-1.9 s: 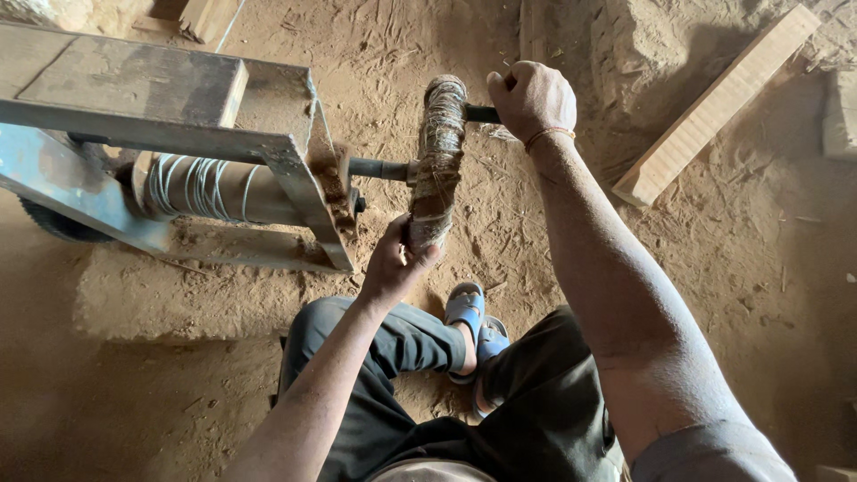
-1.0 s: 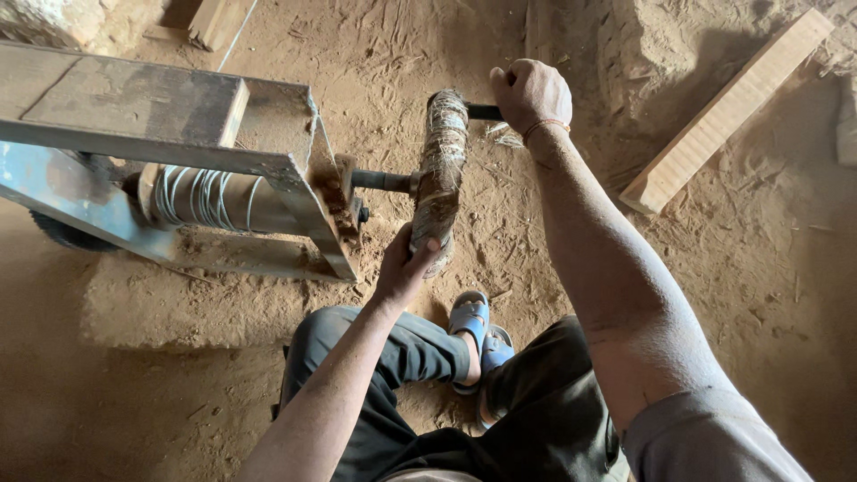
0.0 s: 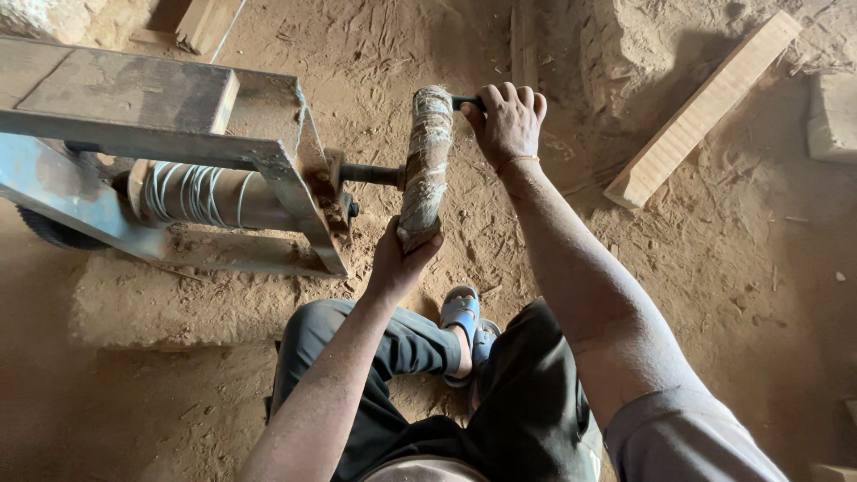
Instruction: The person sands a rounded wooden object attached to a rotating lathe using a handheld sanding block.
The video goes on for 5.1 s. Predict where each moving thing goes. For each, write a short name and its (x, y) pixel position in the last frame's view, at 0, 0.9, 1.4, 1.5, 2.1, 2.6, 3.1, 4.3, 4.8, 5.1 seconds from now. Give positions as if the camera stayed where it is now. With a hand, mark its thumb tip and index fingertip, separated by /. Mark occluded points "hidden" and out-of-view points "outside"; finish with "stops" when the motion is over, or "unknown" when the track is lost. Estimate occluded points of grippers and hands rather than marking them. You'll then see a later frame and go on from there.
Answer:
cloth-wrapped handwheel with crank handle: (427, 170) (431, 159) (435, 140) (436, 140) (435, 184) (435, 188) (435, 180) (438, 175) (432, 173) (428, 172)
left hand: (440, 238)/(424, 222) (448, 212)/(406, 189) (465, 185)/(422, 116) (462, 187)/(425, 113) (452, 165)/(436, 90) (446, 149)/(434, 81) (447, 139)/(432, 87) (455, 119)/(441, 116) (452, 119)/(438, 107) (439, 145)/(434, 77)
right hand: (463, 105)/(481, 100) (464, 108)/(475, 112) (462, 107)/(473, 109) (462, 107)/(473, 109) (452, 182)/(465, 135) (427, 266)/(414, 232) (426, 255)/(418, 243) (439, 255)/(421, 227) (421, 248)/(402, 237) (403, 238)/(394, 240)

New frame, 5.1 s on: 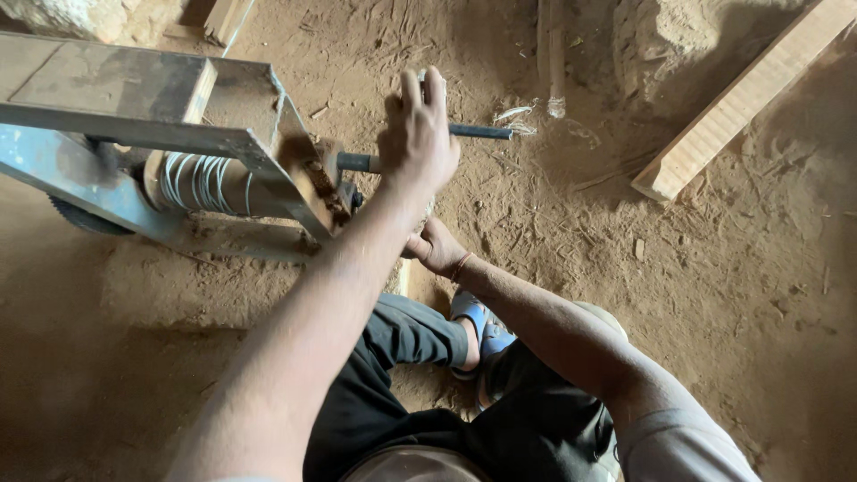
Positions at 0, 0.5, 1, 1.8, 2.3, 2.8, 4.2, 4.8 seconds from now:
cloth-wrapped handwheel with crank handle: (423, 167) (421, 174) (426, 175) (426, 188) (427, 174) stops
left hand: (434, 139)/(424, 70) (430, 140)/(419, 63) (438, 121)/(420, 68) (442, 121)/(420, 69) (437, 110)/(425, 74) (437, 104)/(429, 100) (429, 122)/(427, 68) (432, 107)/(422, 71)
right hand: (398, 234)/(393, 236) (403, 221)/(395, 218) (413, 202)/(403, 217) (474, 177)/(486, 153) (470, 188)/(479, 169) (472, 192)/(475, 188) (463, 208)/(473, 205) (455, 218)/(475, 215)

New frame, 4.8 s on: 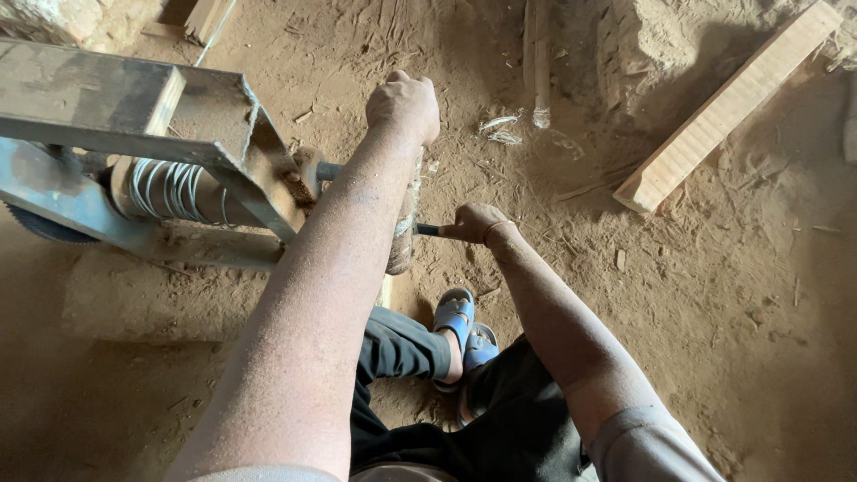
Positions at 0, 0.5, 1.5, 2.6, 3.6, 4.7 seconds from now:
left hand: (416, 123)/(407, 86) (420, 123)/(404, 110) (411, 170)/(404, 94) (416, 126)/(402, 103) (416, 119)/(404, 104) (420, 116)/(407, 103)
right hand: (440, 233)/(461, 229) (432, 239)/(460, 250) (430, 240)/(455, 258) (431, 284)/(456, 273) (424, 281)/(441, 273) (416, 285)/(444, 287)

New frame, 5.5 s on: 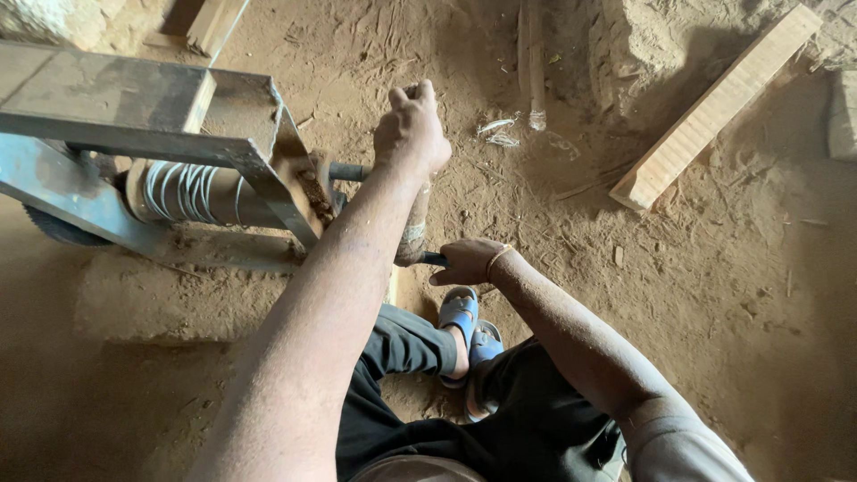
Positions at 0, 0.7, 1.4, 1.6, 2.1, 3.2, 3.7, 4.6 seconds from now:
cloth-wrapped handwheel with crank handle: (416, 187) (420, 181) (419, 175) (416, 173) (415, 172) (415, 174) (417, 173) (422, 159)
left hand: (425, 147)/(417, 88) (429, 118)/(418, 96) (432, 119)/(426, 119) (432, 119)/(425, 119) (431, 116)/(425, 115) (425, 121)/(419, 84) (430, 123)/(424, 117) (384, 80)/(374, 61)
right hand: (432, 283)/(451, 271) (440, 282)/(455, 263) (450, 260)/(441, 239) (447, 255)/(445, 234) (442, 252)/(447, 224) (444, 240)/(450, 218) (447, 220)/(457, 202) (483, 149)/(489, 152)

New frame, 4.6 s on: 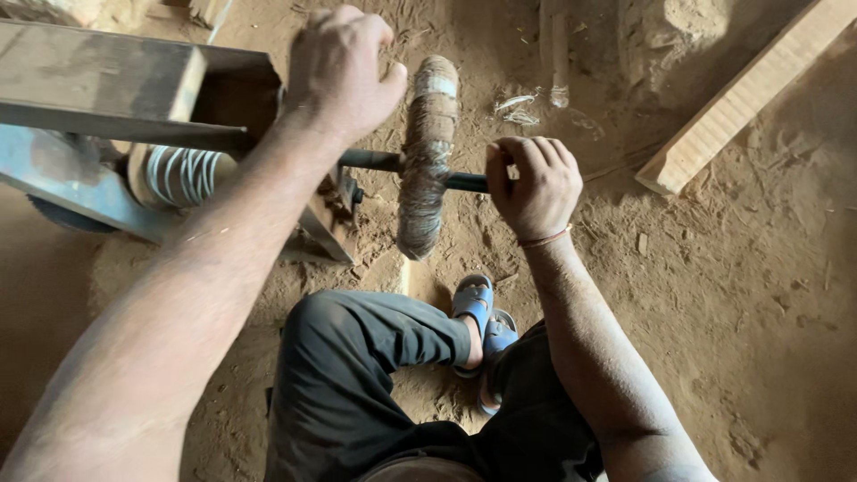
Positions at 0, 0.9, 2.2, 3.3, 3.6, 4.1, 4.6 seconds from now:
cloth-wrapped handwheel with crank handle: (427, 158) (413, 174) (421, 171) (421, 174) (416, 171) (419, 172) (425, 174)
left hand: (383, 69)/(372, 49) (281, 96)/(251, 74) (286, 99)/(253, 83) (284, 97)/(256, 92) (279, 94)/(252, 87) (283, 95)/(250, 88) (287, 94)/(257, 93)
right hand: (494, 145)/(500, 149) (482, 110)/(498, 129) (485, 59)/(502, 77) (476, 56)/(499, 76) (451, 87)/(486, 91) (457, 73)/(491, 94) (462, 72)/(492, 96)

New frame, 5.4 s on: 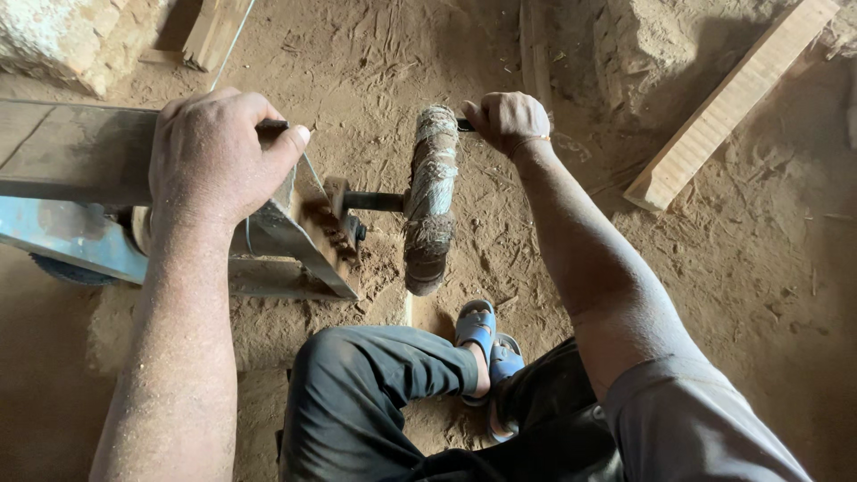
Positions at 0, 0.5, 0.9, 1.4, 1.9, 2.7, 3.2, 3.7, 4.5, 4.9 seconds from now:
left hand: (304, 134)/(276, 141) (305, 130)/(277, 132) (305, 130)/(276, 131) (302, 132)/(279, 130) (466, 218)/(424, 152) (447, 167)/(440, 109) (462, 164)/(439, 110) (456, 144)/(440, 108) (442, 130)/(435, 116) (451, 116)/(429, 67)
right hand: (465, 106)/(490, 127) (467, 131)/(485, 117) (465, 127)/(485, 120) (463, 134)/(479, 136) (462, 133)/(476, 133) (463, 152)/(473, 139) (462, 162)/(472, 151) (460, 173)/(470, 162) (456, 189)/(467, 180) (455, 193)/(464, 183)

